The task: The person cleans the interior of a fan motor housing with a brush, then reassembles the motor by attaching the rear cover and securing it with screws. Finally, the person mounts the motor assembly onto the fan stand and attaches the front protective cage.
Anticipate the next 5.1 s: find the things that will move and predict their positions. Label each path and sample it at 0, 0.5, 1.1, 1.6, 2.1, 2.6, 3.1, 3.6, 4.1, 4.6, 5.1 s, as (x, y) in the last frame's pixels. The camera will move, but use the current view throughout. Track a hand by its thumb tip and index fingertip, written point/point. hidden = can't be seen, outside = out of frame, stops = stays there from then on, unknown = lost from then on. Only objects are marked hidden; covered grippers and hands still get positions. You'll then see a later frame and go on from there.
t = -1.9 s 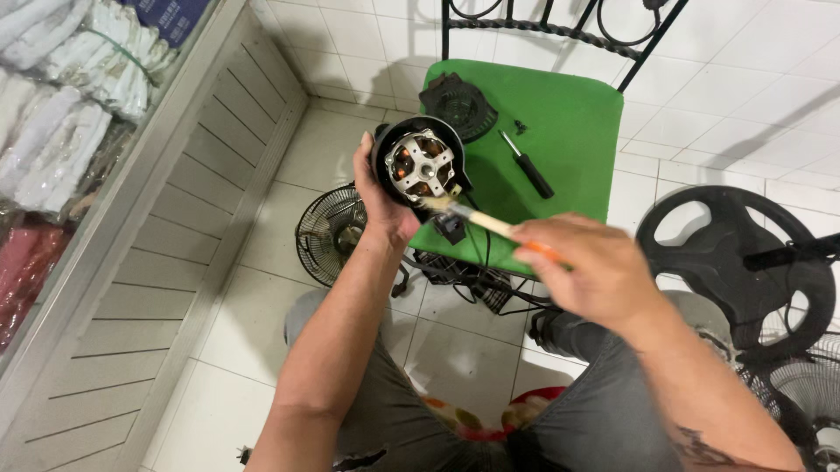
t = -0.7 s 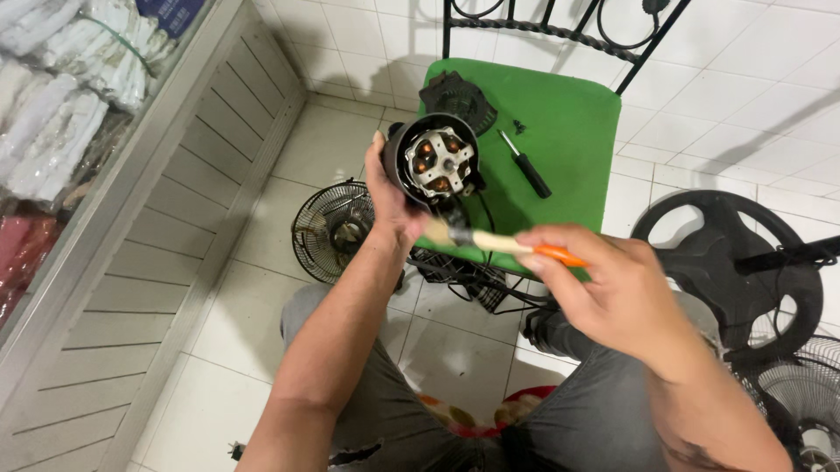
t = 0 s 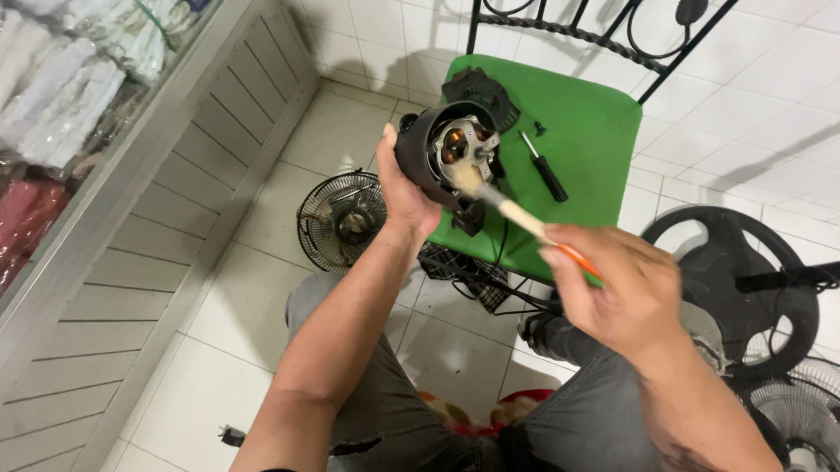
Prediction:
black fan motor housing: (449, 155) (449, 153) (433, 160) (453, 198) (465, 193) (465, 193) (469, 192) (467, 194) (446, 202) (460, 195) (466, 191)
orange-tipped paintbrush: (522, 218) (552, 205) (546, 237) (654, 206) (612, 195) (571, 219) (628, 181) (596, 204) (666, 154) (654, 158) (587, 202)
black power cord: (503, 243) (503, 240) (493, 258) (482, 290) (503, 272) (497, 269) (499, 273) (498, 273) (495, 280) (496, 274) (496, 269)
left hand: (383, 129)/(430, 118) (382, 131)/(429, 117) (385, 126)/(446, 116) (400, 136)/(476, 126) (407, 137)/(475, 132) (408, 137)/(471, 131) (410, 135)/(473, 131) (409, 136)/(474, 131) (393, 139)/(471, 133) (397, 142)/(466, 131) (404, 137)/(467, 130)
right hand: (540, 245)/(552, 229) (572, 226)/(581, 212) (570, 241)/(574, 230) (732, 188)/(733, 192) (663, 227)/(675, 211) (618, 213)/(613, 200) (679, 205)/(682, 191) (655, 227)/(666, 215) (711, 196)/(732, 187) (683, 198)/(718, 194) (634, 217)/(661, 214)

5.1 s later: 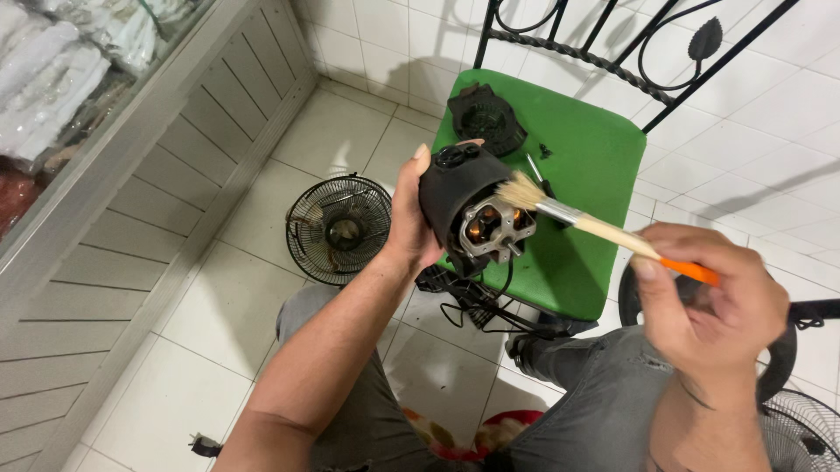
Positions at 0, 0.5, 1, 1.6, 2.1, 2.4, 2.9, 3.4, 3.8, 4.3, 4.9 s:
black fan motor housing: (476, 207) (474, 198) (530, 189) (545, 186) (603, 217) (663, 240) (614, 176) (540, 138) (455, 126) (435, 127) (397, 114)
orange-tipped paintbrush: (604, 231) (654, 150) (546, 117) (516, 95) (692, 85) (785, 106) (714, 99) (769, 132) (717, 139) (647, 168) (557, 214)
black power cord: (503, 288) (510, 280) hidden hidden hidden hidden hidden (519, 253) (512, 244) (505, 253) (481, 250)
left hand: (418, 147)/(481, 144) (417, 139)/(481, 143) (527, 208)/(479, 148) (547, 238)/(482, 145) (545, 283)/(560, 164) (582, 263)/(609, 185) (585, 232)/(576, 128) (526, 201)/(482, 137) (417, 145)/(454, 149) (379, 151)/(439, 141) (353, 141)/(401, 135)
right hand: (651, 251)/(679, 250) (682, 198)/(692, 172) (591, 168)/(570, 154) (568, 159)/(532, 143) (697, 180)/(708, 136) (767, 218)/(798, 185) (727, 161)/(735, 130) (780, 185)/(791, 177) (750, 194)/(760, 189) (673, 194)/(679, 180) (581, 233)/(577, 216)

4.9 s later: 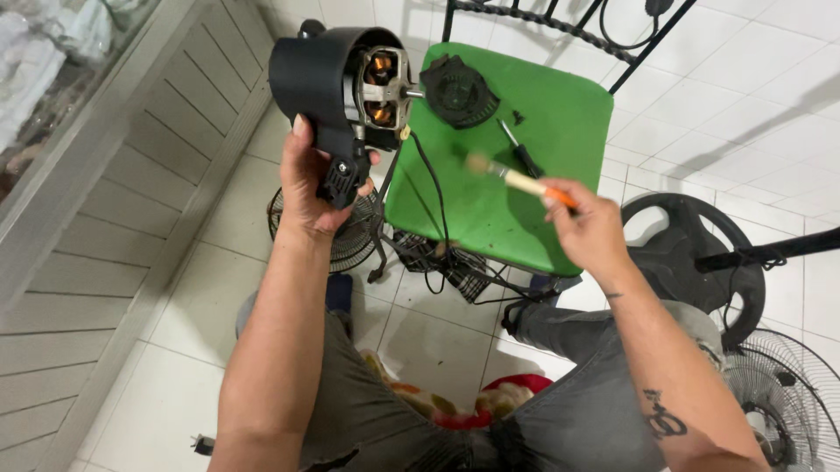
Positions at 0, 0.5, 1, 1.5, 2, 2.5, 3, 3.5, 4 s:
black fan motor housing: (341, 89) (427, 121) (577, 190) (542, 145) (502, 117) (494, 119) (491, 123) (442, 74) (416, 71)
orange-tipped paintbrush: (520, 181) (614, 117) (668, 73) (582, 41) (596, 55) (589, 114) (537, 149) (534, 138) (576, 129)
black power cord: (444, 223) (433, 225) (440, 230) (446, 235) (452, 240) (451, 241) (446, 248) (438, 202) (464, 194)
left hand: (297, 120)/(351, 112) (429, 179)/(382, 133) (527, 261)/(519, 142) (513, 199)/(488, 109) (489, 167)/(459, 96) (483, 164)/(454, 97) (474, 173)/(453, 104) (440, 98)/(409, 87) (373, 87)/(410, 99)
right hand: (545, 197)/(540, 180) (634, 153)/(641, 136) (669, 151)/(663, 125) (607, 106)/(606, 83) (616, 101)/(624, 92) (638, 150)/(654, 139) (584, 187)/(584, 181) (577, 154)/(587, 146) (632, 154)/(642, 146)

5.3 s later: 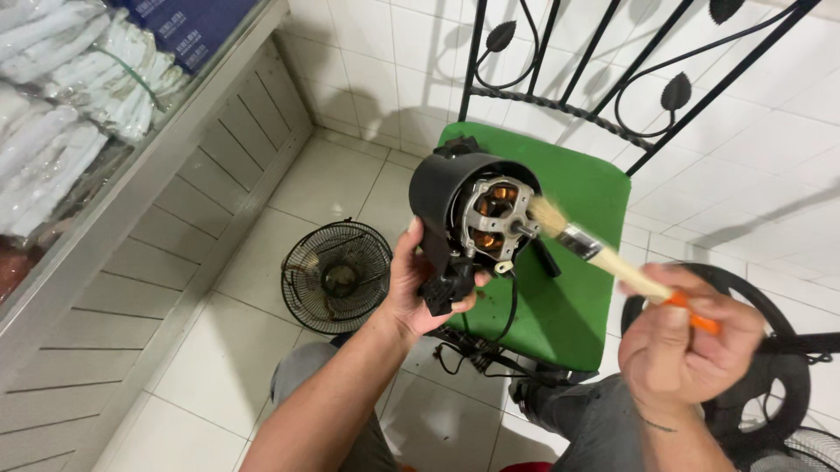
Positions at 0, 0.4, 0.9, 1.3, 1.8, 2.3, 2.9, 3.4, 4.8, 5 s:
black fan motor housing: (472, 210) (466, 215) (418, 205) (454, 211) (475, 217) (477, 252) (500, 266) stops
orange-tipped paintbrush: (617, 265) (594, 193) (570, 188) (575, 196) stops
black vented motor cover: (462, 147) (462, 147) (462, 147) (462, 147) (462, 147) (462, 147) (462, 147) (462, 147) (489, 170) (489, 172)
black power cord: (509, 315) (503, 326) (482, 321) (509, 342) (531, 354) (551, 347) (578, 351) (575, 348) (577, 330) (578, 333)
left hand: (413, 219)/(477, 222) (406, 228)/(465, 228) (363, 230)/(425, 228) (398, 228)/(455, 241) (436, 242)/(496, 262) (475, 310)/(444, 280) (501, 310)/(488, 226) (482, 254)/(461, 195) (479, 172)/(487, 164) (479, 174)/(489, 164)
right hand: (686, 302)/(710, 304) (622, 219)/(622, 207) (575, 213)/(576, 204) (497, 276)/(497, 253) (511, 264)/(510, 255) (528, 263)/(524, 249) (546, 264)/(544, 242) (541, 260)/(536, 249) stops

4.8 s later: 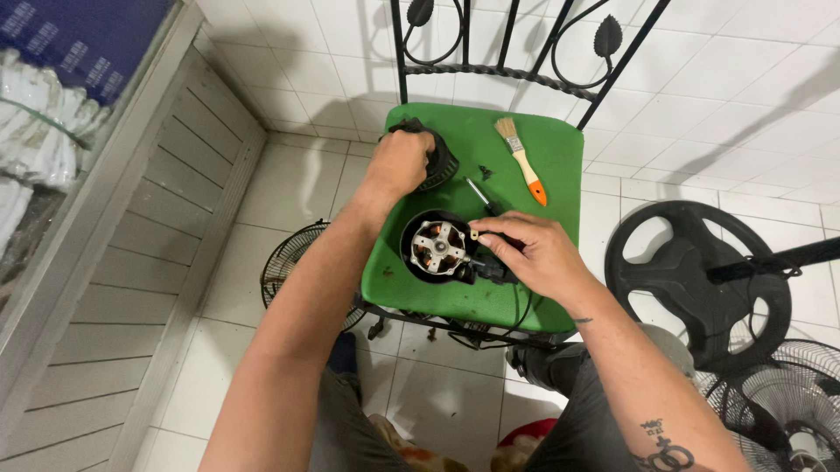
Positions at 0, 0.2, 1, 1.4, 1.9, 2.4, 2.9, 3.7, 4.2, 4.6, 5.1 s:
black vented motor cover: (430, 155) (431, 157) (432, 158) (430, 158) (407, 166) stops
black power cord: (528, 302) (528, 304) (529, 306) (523, 309) (504, 303) (509, 322) (507, 317) (502, 322) (501, 318) (485, 316) (487, 320)
left hand: (422, 158)/(430, 149) (423, 161)/(431, 149) (418, 167)/(430, 129) (412, 157)/(418, 121) (477, 231)/(468, 169) (481, 258)/(496, 211) (467, 258)/(467, 242) (445, 235)/(441, 225) (444, 242)/(441, 231) (440, 232)/(440, 223) (433, 234)/(440, 225)
right hand: (482, 241)/(474, 224) (482, 243)/(472, 227) (483, 244)/(473, 227) (482, 238)/(477, 223) (498, 224)/(493, 210) (517, 227)/(511, 233) (500, 230)/(497, 235) (465, 233)/(466, 227) (467, 225)/(466, 219) (458, 238)/(456, 231) (449, 239)/(453, 232)

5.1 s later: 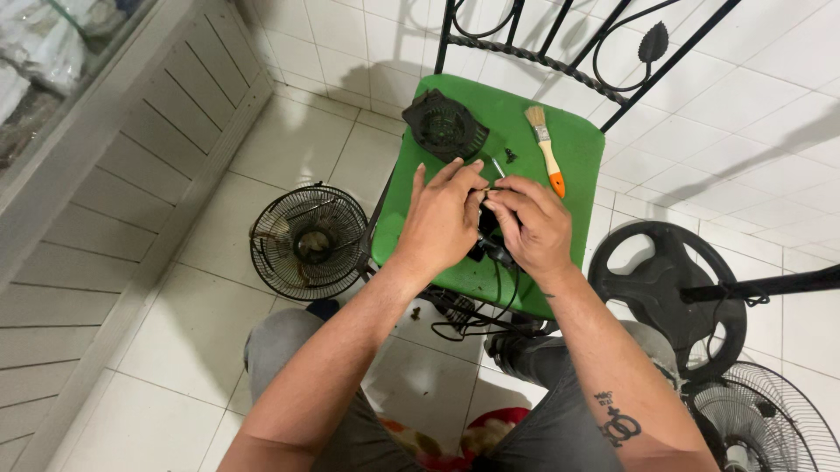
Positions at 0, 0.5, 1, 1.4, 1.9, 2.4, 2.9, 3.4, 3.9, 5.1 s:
black vented motor cover: (445, 127) (445, 127) (445, 127) (456, 129) (448, 120) (473, 105) (469, 122) (463, 126) (479, 124) (486, 131)
black power cord: (514, 286) (516, 286) (532, 293) (534, 291) (534, 290) (531, 290) stops
left hand: (473, 194)/(480, 187) (472, 192)/(482, 184) (483, 230)/(476, 178) (432, 120)/(395, 107) (433, 112)/(422, 97) (451, 89)/(432, 77) (449, 109)/(433, 93) (440, 113)/(425, 93) (460, 125)/(466, 97) (464, 142)/(455, 107)
right hand: (488, 202)/(495, 195) (485, 197)/(496, 184) (511, 215)/(522, 210) (514, 209)/(526, 204) (511, 207)/(520, 202) (511, 202)/(522, 198) (507, 202)/(520, 203) (510, 203)/(520, 201) (510, 201)/(520, 196) (518, 189)/(522, 182)

